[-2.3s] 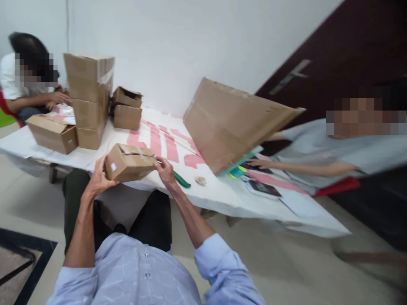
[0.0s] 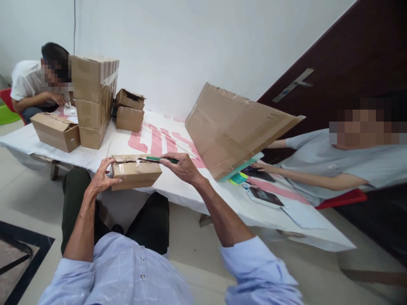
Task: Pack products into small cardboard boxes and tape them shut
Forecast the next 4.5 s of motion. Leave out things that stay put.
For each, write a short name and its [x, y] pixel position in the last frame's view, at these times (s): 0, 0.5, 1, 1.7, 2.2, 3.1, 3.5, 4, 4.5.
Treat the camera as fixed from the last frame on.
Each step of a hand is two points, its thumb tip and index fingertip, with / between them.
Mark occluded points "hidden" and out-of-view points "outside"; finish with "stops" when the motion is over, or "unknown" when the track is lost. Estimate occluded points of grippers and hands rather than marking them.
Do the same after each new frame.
green utility knife: [159, 159] [140, 158] [149, 159] [153, 160] [157, 159] [168, 175] hidden hidden hidden
right hand: [161, 160]/[158, 161] [142, 159]/[144, 159] [149, 159]/[152, 159] [153, 160]/[153, 160] [156, 161]/[155, 161] [169, 165]/[168, 166] [145, 156]/[141, 152] [144, 156]/[143, 162] [145, 152]/[146, 159]

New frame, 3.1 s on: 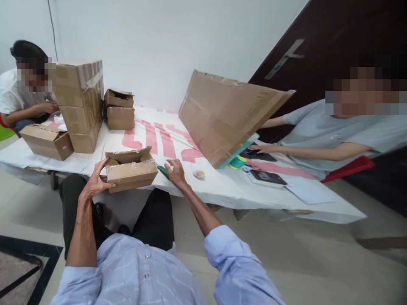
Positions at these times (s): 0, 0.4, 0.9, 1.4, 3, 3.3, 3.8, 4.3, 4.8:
left hand: [116, 185]/[109, 158] [114, 187]/[109, 160] [117, 186]/[113, 162] [116, 187]/[115, 165] [118, 185]/[113, 160] [120, 187]/[113, 158] [121, 188]/[115, 160] [121, 186]/[115, 159] [120, 179]/[112, 155]
right hand: [164, 162]/[164, 162] [138, 156]/[133, 152] [136, 156]/[136, 162] [135, 152]/[139, 159] [194, 168]/[192, 172] [158, 161]/[153, 160] [137, 170]/[134, 174] [139, 172]/[136, 177] [141, 172]/[141, 177]

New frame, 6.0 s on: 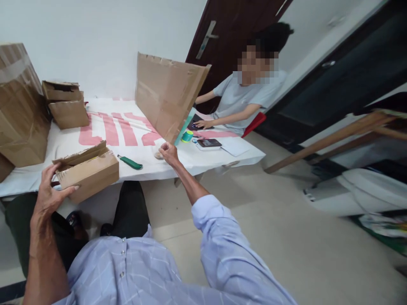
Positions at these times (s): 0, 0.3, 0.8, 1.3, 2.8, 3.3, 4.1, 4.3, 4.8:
left hand: [79, 184]/[62, 164] [80, 184]/[62, 163] [79, 184]/[63, 163] [79, 183]/[63, 163] [78, 184]/[64, 164] [79, 184]/[64, 164] [80, 185]/[63, 163] [80, 186]/[63, 163] [82, 194]/[66, 167]
right hand: [160, 149]/[162, 149] [159, 154]/[161, 154] [159, 152]/[162, 149] [160, 153]/[158, 148] [159, 152]/[159, 149] [157, 153]/[154, 150] [155, 156]/[153, 153] [155, 157]/[153, 154] [127, 150]/[124, 146]

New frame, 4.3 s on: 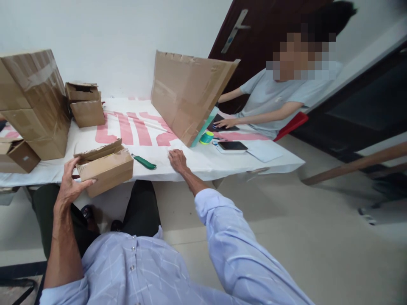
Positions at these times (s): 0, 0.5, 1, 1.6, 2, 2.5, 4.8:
yellow snack box: hidden hidden [107, 172] [108, 170] [103, 158] [106, 139] [90, 136]
left hand: [96, 180]/[82, 158] [97, 188]/[84, 161] [96, 194]/[85, 165] [95, 195]/[85, 166] [91, 189]/[77, 160] [81, 178]/[75, 155] [84, 144]/[78, 140]
right hand: [170, 156]/[167, 153] [142, 148]/[139, 144] [122, 185]/[124, 190] [114, 176]/[111, 167] [115, 160]/[109, 151] [117, 135]/[115, 126] [126, 158]/[126, 159]

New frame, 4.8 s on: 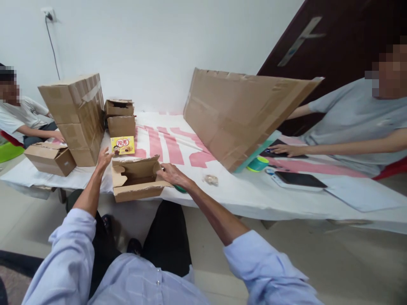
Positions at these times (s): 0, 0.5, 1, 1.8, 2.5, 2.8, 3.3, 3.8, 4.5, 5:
small cardboard box: [138, 180] [126, 159] [125, 158] [121, 145] [119, 137] stops
green utility knife: [180, 188] [180, 188] [180, 188] [180, 188] [180, 188] [180, 188] [180, 188] [180, 188] [169, 183] [168, 182]
left hand: [116, 152]/[111, 148] [118, 185]/[115, 185] [134, 171]/[132, 176] unknown
right hand: [157, 172]/[156, 173] [142, 154]/[143, 156] [145, 156]/[144, 154] [146, 177]/[145, 176] [147, 179]/[147, 180] [147, 180]/[147, 182] [148, 187]/[145, 183] [160, 189]/[158, 185] [173, 184]/[173, 184] [173, 184]/[173, 185]

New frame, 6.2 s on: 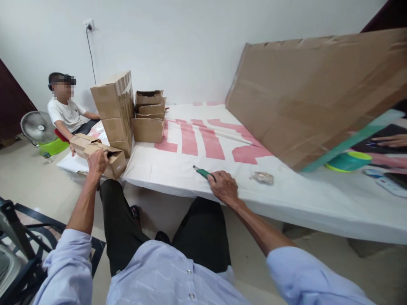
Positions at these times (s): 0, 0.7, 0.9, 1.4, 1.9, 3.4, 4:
green utility knife: [203, 173] [205, 174] [204, 173] [204, 174] [217, 184] stops
small cardboard box: [107, 160] [143, 165] [143, 166] [156, 167] [158, 171] [167, 172] [163, 179]
left hand: [105, 153]/[105, 157] [124, 154]/[117, 151] [129, 162]/[121, 155] [141, 177]/[134, 158] [146, 185]/[135, 159] [154, 194]/[149, 170] [149, 197]/[144, 178]
right hand: [209, 176]/[209, 177] [210, 176]/[209, 176] [210, 176]/[209, 176] [209, 174]/[208, 173] [171, 165]/[168, 162] [191, 170]/[183, 166] [184, 179]/[178, 175]

